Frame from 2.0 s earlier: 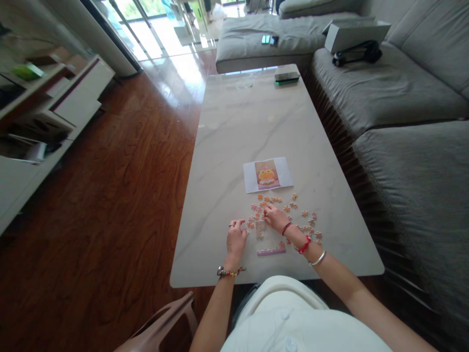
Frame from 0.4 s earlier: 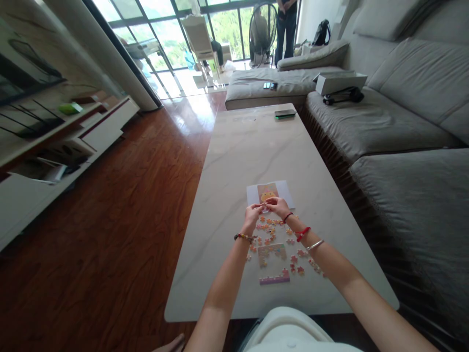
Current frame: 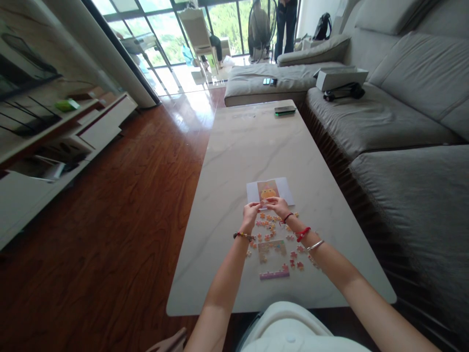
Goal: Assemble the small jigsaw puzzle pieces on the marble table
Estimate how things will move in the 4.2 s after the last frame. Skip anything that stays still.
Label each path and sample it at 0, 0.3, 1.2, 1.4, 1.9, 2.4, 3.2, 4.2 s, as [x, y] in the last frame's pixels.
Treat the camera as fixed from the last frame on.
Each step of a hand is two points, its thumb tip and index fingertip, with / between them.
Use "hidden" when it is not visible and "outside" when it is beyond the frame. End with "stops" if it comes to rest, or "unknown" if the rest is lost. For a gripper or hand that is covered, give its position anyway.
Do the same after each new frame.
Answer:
pink jigsaw piece: [262, 203] [261, 203] [263, 272] stops
left hand: [263, 205]/[262, 206] [262, 205]/[262, 205] [261, 279]/[262, 276] [262, 277]/[261, 277] [261, 277]/[262, 272] [264, 287]/[264, 275] [264, 277]/[264, 272] [248, 258]/[248, 258]
right hand: [266, 207]/[265, 202] [270, 209]/[269, 205] [265, 268]/[262, 270] [266, 270]/[263, 270] [264, 273]/[264, 272] [269, 284]/[264, 278] [286, 276]/[281, 272] [288, 274]/[283, 270]

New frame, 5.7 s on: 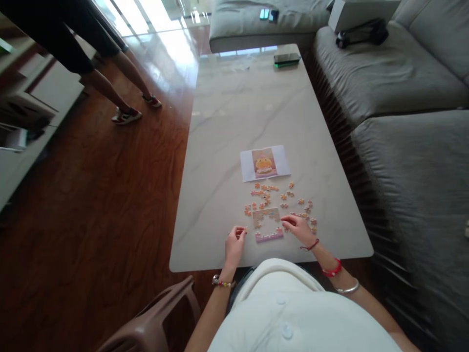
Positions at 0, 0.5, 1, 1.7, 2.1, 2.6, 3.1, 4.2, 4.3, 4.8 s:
orange-pink jigsaw piece: [245, 232] [243, 224] [248, 219] [244, 226] stops
pink jigsaw piece: hidden hidden [288, 221] [269, 225] [268, 225] [254, 225] [257, 229] hidden hidden hidden
pink jigsaw piece: hidden hidden hidden hidden hidden hidden hidden [292, 228] [292, 227] [266, 227]
left hand: [245, 230]/[244, 231] [243, 225]/[241, 227] [250, 221]/[251, 222] [255, 238]/[254, 235] [256, 237]/[257, 233] [255, 228]/[251, 227] [254, 233]/[257, 232] [262, 229]/[264, 225] [262, 232]/[263, 227] [258, 239]/[256, 236]
right hand: [283, 222]/[280, 222] [306, 222]/[302, 221] [290, 229]/[288, 225] [271, 225]/[269, 224] [269, 229]/[265, 221] [257, 226]/[251, 220] [261, 232]/[258, 233] [293, 233]/[291, 233] [293, 231]/[291, 227] [268, 228]/[268, 228]

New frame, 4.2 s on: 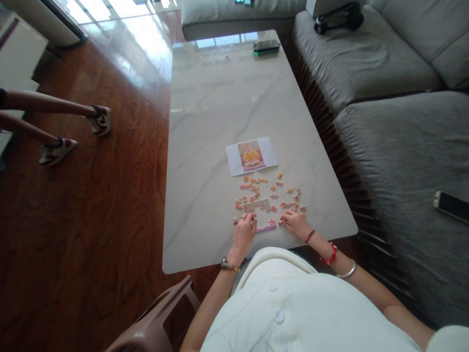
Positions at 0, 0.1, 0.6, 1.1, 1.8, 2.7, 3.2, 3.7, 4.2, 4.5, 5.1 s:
pink jigsaw piece: [283, 218] [283, 217] [258, 219] [249, 223] [249, 222] hidden hidden hidden hidden hidden hidden
left hand: [254, 222]/[255, 217] [254, 225]/[255, 219] [250, 232]/[249, 229] [250, 233]/[248, 231] [250, 233]/[246, 224] [255, 232]/[254, 222] [259, 234]/[267, 226] [260, 232]/[267, 225] [265, 229]/[270, 221] [266, 221]/[270, 211] [252, 225]/[254, 217]
right hand: [284, 222]/[282, 222] [284, 220]/[282, 217] [260, 220]/[259, 220] [251, 222]/[249, 224] [252, 220]/[248, 221] [279, 216]/[276, 214] [274, 213]/[272, 215] [273, 212]/[270, 213] [274, 212]/[272, 213] [272, 212]/[271, 213] [279, 210]/[278, 207]

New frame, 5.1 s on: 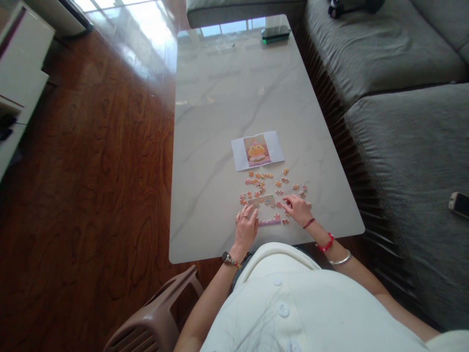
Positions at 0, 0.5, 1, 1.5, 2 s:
pink jigsaw piece: [284, 200] [273, 209] [253, 217] [263, 216] [254, 217]
left hand: [256, 220]/[259, 212] [255, 229]/[256, 221] [252, 224]/[252, 219] [263, 219]/[263, 220] [255, 224]/[257, 219]
right hand: [284, 206]/[283, 204] [274, 210]/[273, 209] [256, 217]/[255, 216] [267, 216]/[267, 208] [279, 210]/[278, 209]

